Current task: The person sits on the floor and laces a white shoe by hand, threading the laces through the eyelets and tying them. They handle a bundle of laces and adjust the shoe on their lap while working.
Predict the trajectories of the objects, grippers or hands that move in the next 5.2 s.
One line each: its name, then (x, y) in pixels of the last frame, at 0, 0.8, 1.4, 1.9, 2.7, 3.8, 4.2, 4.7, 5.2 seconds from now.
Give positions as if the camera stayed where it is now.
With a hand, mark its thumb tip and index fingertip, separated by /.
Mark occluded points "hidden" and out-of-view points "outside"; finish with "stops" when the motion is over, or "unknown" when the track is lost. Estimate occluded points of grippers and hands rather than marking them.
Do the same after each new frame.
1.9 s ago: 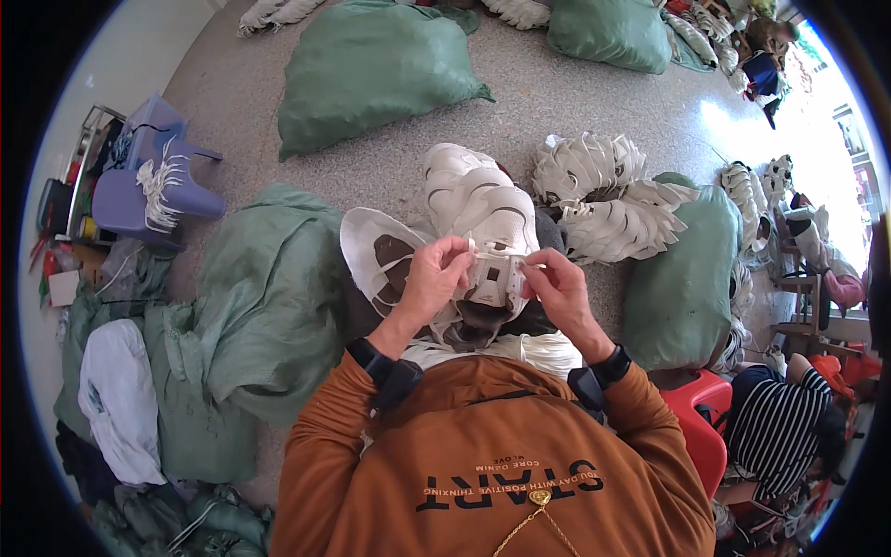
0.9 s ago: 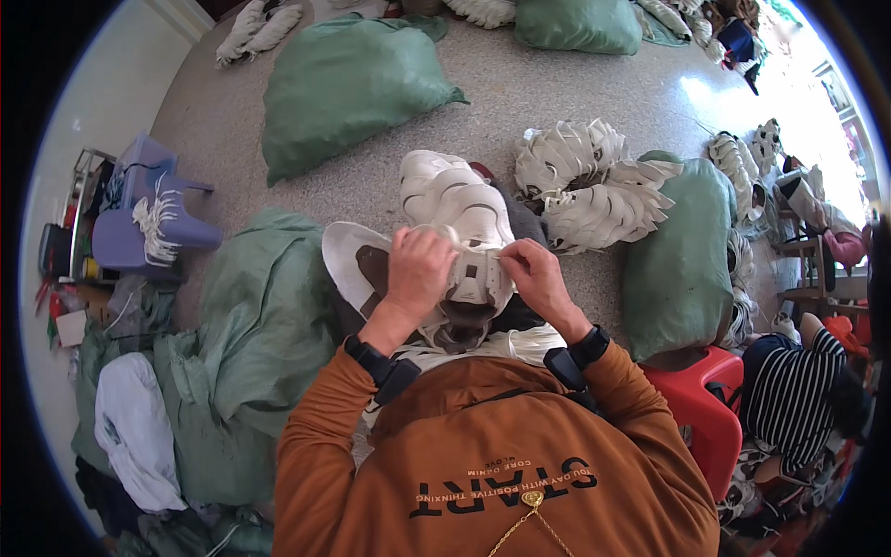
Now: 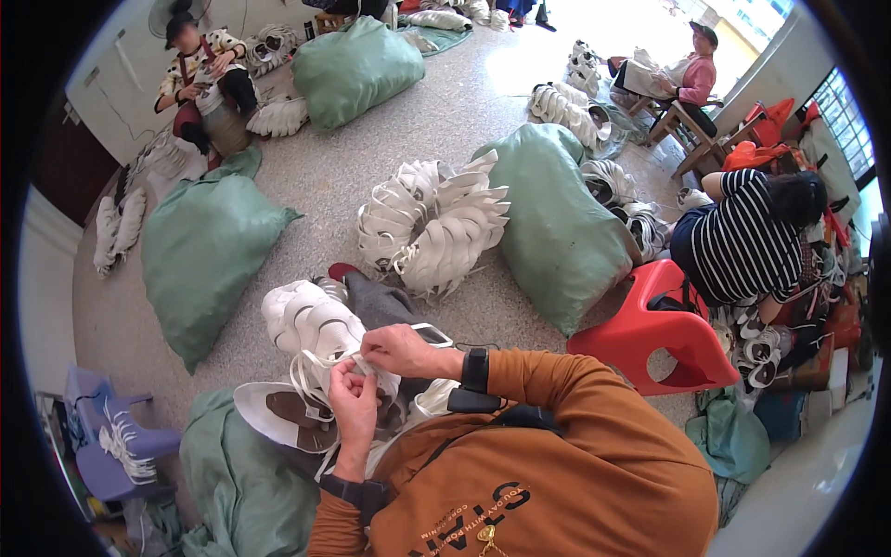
white shoe upper: (348, 356) (340, 345) (356, 361) (359, 358) (359, 356) (352, 341) (347, 336) (362, 354) (355, 353)
white shoelace: (320, 369) (319, 360) (329, 390) (330, 359) (338, 355) (320, 355) (320, 356) (385, 344) (353, 357)
left hand: (370, 372)/(358, 362) (352, 365)/(357, 353) (276, 473)/(281, 473) (356, 380)/(346, 373) (358, 383)/(355, 384) (342, 375)/(326, 358) (336, 370)/(330, 364) (337, 373)/(326, 370) (345, 364)/(337, 359)
right hand: (371, 353)/(371, 351) (363, 363)/(368, 347) (370, 359)/(371, 345) (367, 346)/(363, 340) (371, 367)/(373, 354) (354, 365)/(347, 359) (348, 362)/(351, 358) (528, 311)/(531, 307) (368, 366)/(379, 351)

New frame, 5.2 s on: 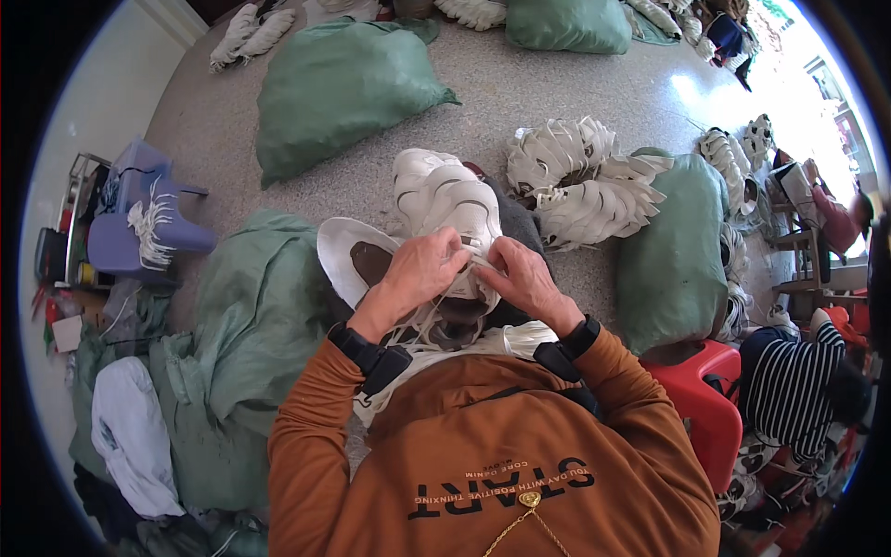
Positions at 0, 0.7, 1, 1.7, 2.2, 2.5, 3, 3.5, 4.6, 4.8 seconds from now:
white shoelace: (472, 255) (467, 255) (467, 256) (478, 266) (481, 261) (491, 254) (465, 258) (511, 268) (488, 271) (469, 264)
left hand: (463, 257)/(454, 247) (447, 258)/(452, 251) (445, 255)/(449, 247) (450, 267)/(449, 252) (461, 273)/(456, 266) (464, 272)/(465, 265) (322, 280)/(333, 267) (460, 272)/(461, 261) (467, 260)/(472, 255) (441, 260)/(451, 248)
right hand: (480, 271)/(498, 264) (482, 273)/(498, 273) (490, 273)/(503, 272) (514, 287)/(521, 294) (511, 265)/(517, 268) (543, 248)/(537, 269) (647, 266)/(644, 288) (696, 265)/(691, 260) (499, 277)/(493, 280) (493, 282)/(490, 282)

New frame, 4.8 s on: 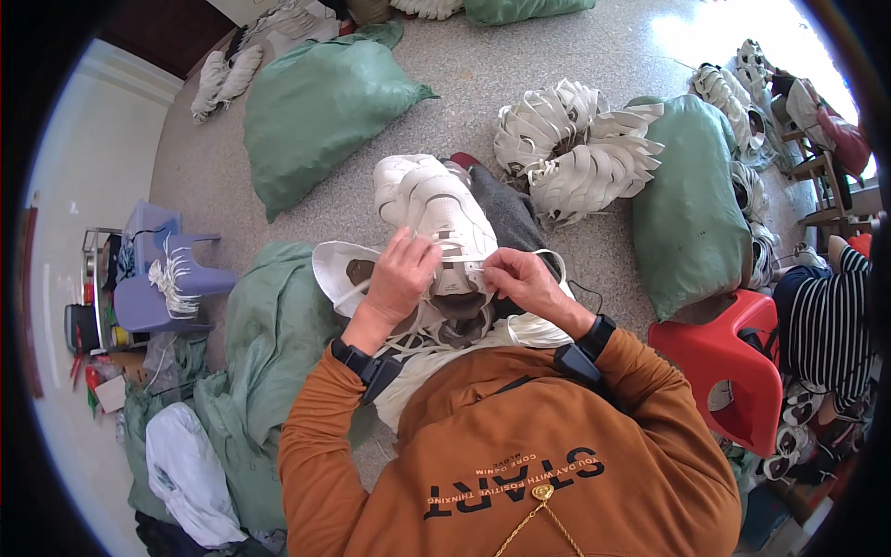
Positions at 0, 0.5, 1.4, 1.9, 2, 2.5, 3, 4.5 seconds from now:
white shoelace: (459, 260) (448, 257) (445, 256) (447, 253) (451, 255) (440, 265) (457, 240) (440, 253)
left hand: (430, 262)/(437, 249) (385, 294)/(389, 275) (480, 275)/(473, 254) (471, 263)/(475, 262) (452, 280)/(453, 280) (421, 313)/(414, 299) (465, 266)/(463, 261) (382, 300)/(384, 292)
right hand: (489, 273)/(487, 274) (501, 266)/(501, 262) (483, 258)/(484, 254) (485, 275)/(486, 253) (484, 281)/(484, 254) (474, 254)/(472, 245) (482, 286)/(490, 265) (492, 214)/(482, 219)

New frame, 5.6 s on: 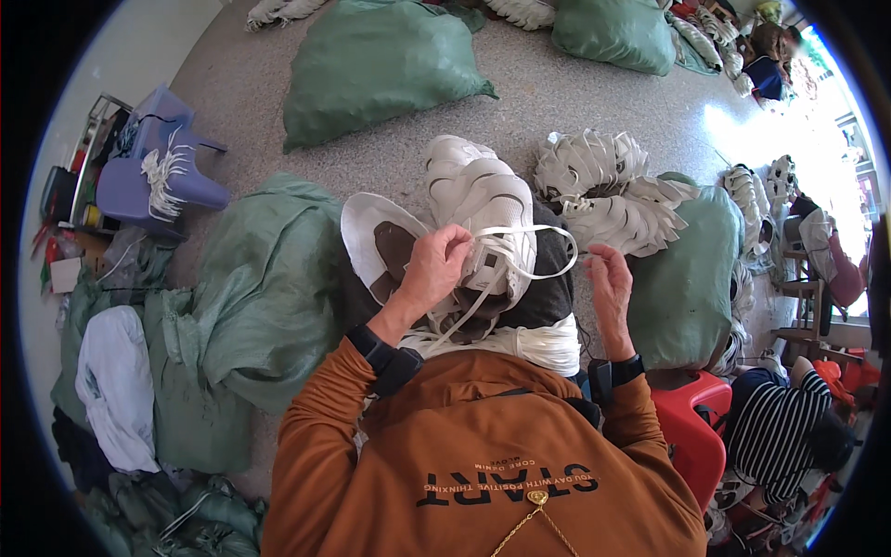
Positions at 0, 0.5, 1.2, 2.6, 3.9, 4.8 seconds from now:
white shoelace: (504, 237) (498, 240) (512, 231) (490, 257) (527, 238) (523, 265)
left hand: (468, 242)/(469, 244) (472, 260)/(473, 241) (465, 255)/(468, 248) (477, 269)/(470, 256) (496, 277)/(495, 270) (464, 281)/(465, 281)
right hand: (594, 259)/(591, 247) (497, 274)/(493, 259) (477, 259)/(482, 256) (506, 275)/(516, 265) (560, 255)/(558, 248) (727, 296)/(723, 294)

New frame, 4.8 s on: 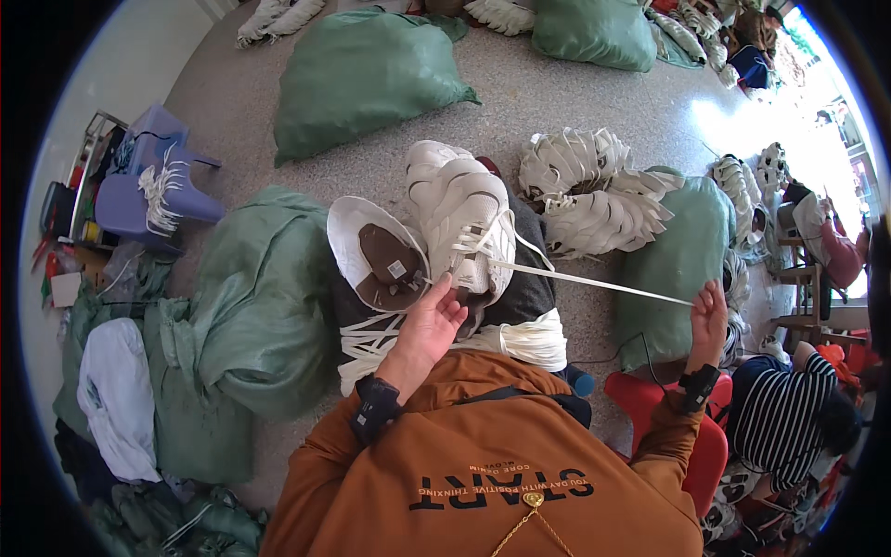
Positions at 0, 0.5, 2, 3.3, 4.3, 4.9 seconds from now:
white shoelace: (508, 265) (486, 256) (482, 248) (478, 262) (462, 256) (495, 273)
left hand: (446, 281)/(449, 281) (463, 270)/(476, 262) (472, 280)/(480, 265) (479, 276)/(484, 267) (482, 282)/(487, 268) (477, 273)/(480, 263)
right hand: (717, 282)/(713, 280) (507, 279)/(503, 273) (483, 274)/(480, 264) (502, 301)/(509, 298) (480, 269)/(490, 272) (562, 301)/(566, 304)

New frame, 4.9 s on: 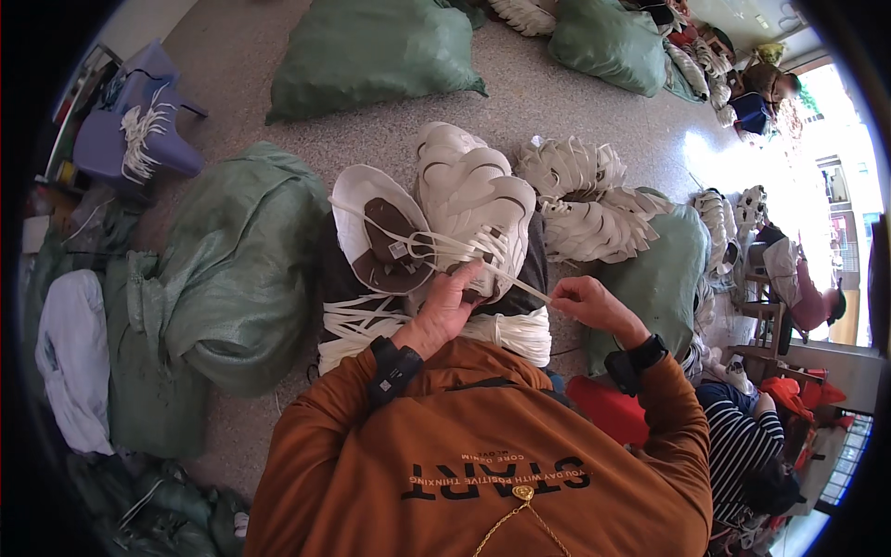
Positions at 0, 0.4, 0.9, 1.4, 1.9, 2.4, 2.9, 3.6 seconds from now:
white shoelace: (493, 266) (480, 245) (463, 245) (458, 247) (453, 248) (471, 249) (493, 264) (491, 261)
right hand: (556, 302)/(559, 305) (526, 223)/(524, 230) (488, 248)/(488, 241) (483, 252)/(486, 247) (484, 253)/(483, 247) (504, 270)/(512, 269) (603, 310)/(609, 311) (529, 298)/(538, 299)

